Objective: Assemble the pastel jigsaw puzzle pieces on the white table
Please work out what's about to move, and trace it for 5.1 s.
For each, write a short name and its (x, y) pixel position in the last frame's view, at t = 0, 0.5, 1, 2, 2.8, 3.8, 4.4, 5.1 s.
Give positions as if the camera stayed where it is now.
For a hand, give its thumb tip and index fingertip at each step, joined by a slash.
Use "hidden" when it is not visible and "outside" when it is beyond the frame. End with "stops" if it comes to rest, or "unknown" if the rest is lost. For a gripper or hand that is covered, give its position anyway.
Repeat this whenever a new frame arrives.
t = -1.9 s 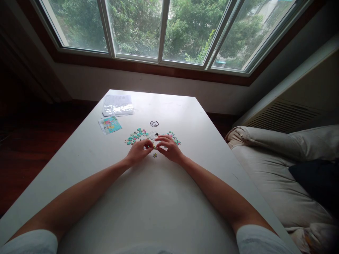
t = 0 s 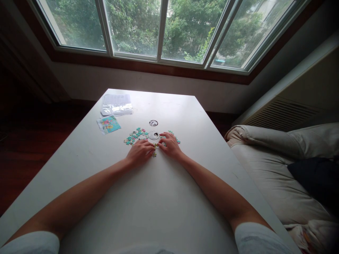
left hand: (154, 151)/(156, 152) (155, 151)/(156, 152) (154, 152)/(157, 152) (149, 148)/(154, 146) (130, 145)/(131, 145) (133, 143)/(130, 143) (134, 136)/(135, 137) (126, 133)/(130, 133)
right hand: (159, 144)/(159, 145) (159, 144)/(160, 145) (159, 144)/(159, 145) (158, 145)/(155, 143) (159, 146)/(157, 143) (160, 146)/(157, 144) (162, 144)/(158, 141) (170, 135)/(168, 134)

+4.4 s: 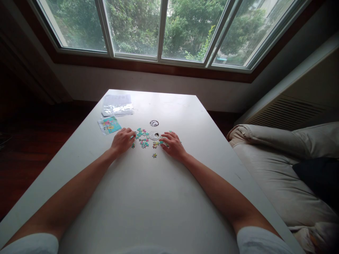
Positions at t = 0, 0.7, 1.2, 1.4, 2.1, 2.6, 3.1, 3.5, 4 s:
teal puzzle piece: hidden hidden hidden hidden hidden (142, 131) (143, 131) (151, 138) (153, 141)
left hand: (134, 137)/(136, 138) (127, 134)/(130, 133) (133, 133)/(135, 132) (138, 132)/(139, 132) (140, 130)/(142, 129) (143, 130)/(142, 131) (142, 130)/(144, 130) (150, 138)/(151, 138) (152, 140)/(152, 141)
right hand: (162, 144)/(159, 141) (171, 136)/(168, 135) (170, 137)/(168, 135) (170, 137)/(168, 135) (170, 138)/(168, 135) (170, 138)/(168, 135) (170, 138)/(168, 136) (167, 140)/(164, 138) (161, 147)/(158, 144)

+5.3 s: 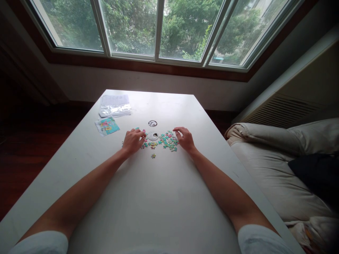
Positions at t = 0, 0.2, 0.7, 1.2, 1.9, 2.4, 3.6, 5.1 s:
left hand: (144, 137)/(145, 138) (142, 136)/(143, 135) (142, 137)/(142, 136) (142, 137)/(143, 137) (142, 137)/(143, 137) (138, 134)/(138, 134) (141, 147)/(143, 147) (146, 148)/(148, 149)
right hand: (177, 132)/(173, 132) (180, 132)/(176, 130) (177, 139)/(174, 138) (176, 143)/(173, 140) (172, 143)/(172, 142) (180, 135)/(180, 135) (157, 156)/(151, 148) (158, 155)/(153, 149)

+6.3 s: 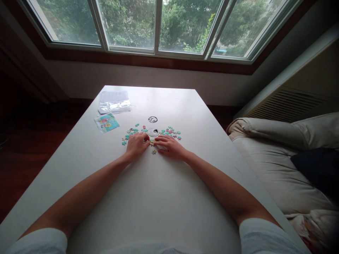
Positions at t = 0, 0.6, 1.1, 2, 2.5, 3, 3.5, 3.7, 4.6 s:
left hand: (149, 141)/(149, 141) (150, 142)/(148, 143) (146, 138)/(147, 140) (150, 145)/(148, 145) (149, 144)/(147, 146) (149, 145)/(149, 145) (151, 149)/(149, 149) (149, 144)/(149, 146) (143, 144)/(139, 129)
right hand: (159, 151)/(153, 144) (159, 151)/(152, 145) (159, 151)/(153, 145) (159, 150)/(153, 145) (154, 155)/(155, 152) (160, 153)/(157, 152) (168, 139)/(165, 139) (172, 133)/(170, 132) (159, 142)/(162, 129)

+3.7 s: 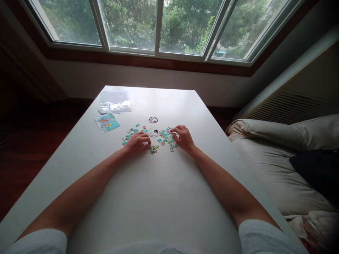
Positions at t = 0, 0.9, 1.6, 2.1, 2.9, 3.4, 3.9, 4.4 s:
yellow and teal joined puzzle section: (154, 149) (154, 149) (154, 149) (154, 149) (152, 145) (150, 142) stops
left hand: (150, 144)/(150, 147) (144, 144)/(140, 130) (148, 138)/(146, 125) (145, 136)/(146, 128) (151, 150)/(154, 143) (150, 147)/(153, 142) stops
right hand: (173, 134)/(170, 133) (160, 142)/(163, 130) (167, 131)/(164, 127) (165, 141)/(167, 139) (166, 142)/(165, 139) (167, 141)/(166, 138) (164, 141)/(163, 141) (158, 144)/(158, 145)

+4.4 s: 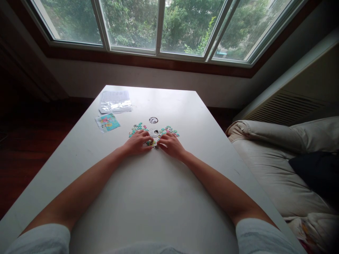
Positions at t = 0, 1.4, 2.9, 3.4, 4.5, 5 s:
left hand: (151, 147)/(154, 143) (152, 148)/(153, 143) (152, 148)/(152, 143) (152, 147)/(152, 143) (145, 138)/(148, 137) (143, 136)/(145, 134)
right hand: (159, 144)/(158, 145) (162, 144)/(157, 147) (157, 146)/(156, 147) (157, 147)/(156, 148) (165, 136)/(167, 140) (175, 128)/(172, 138)

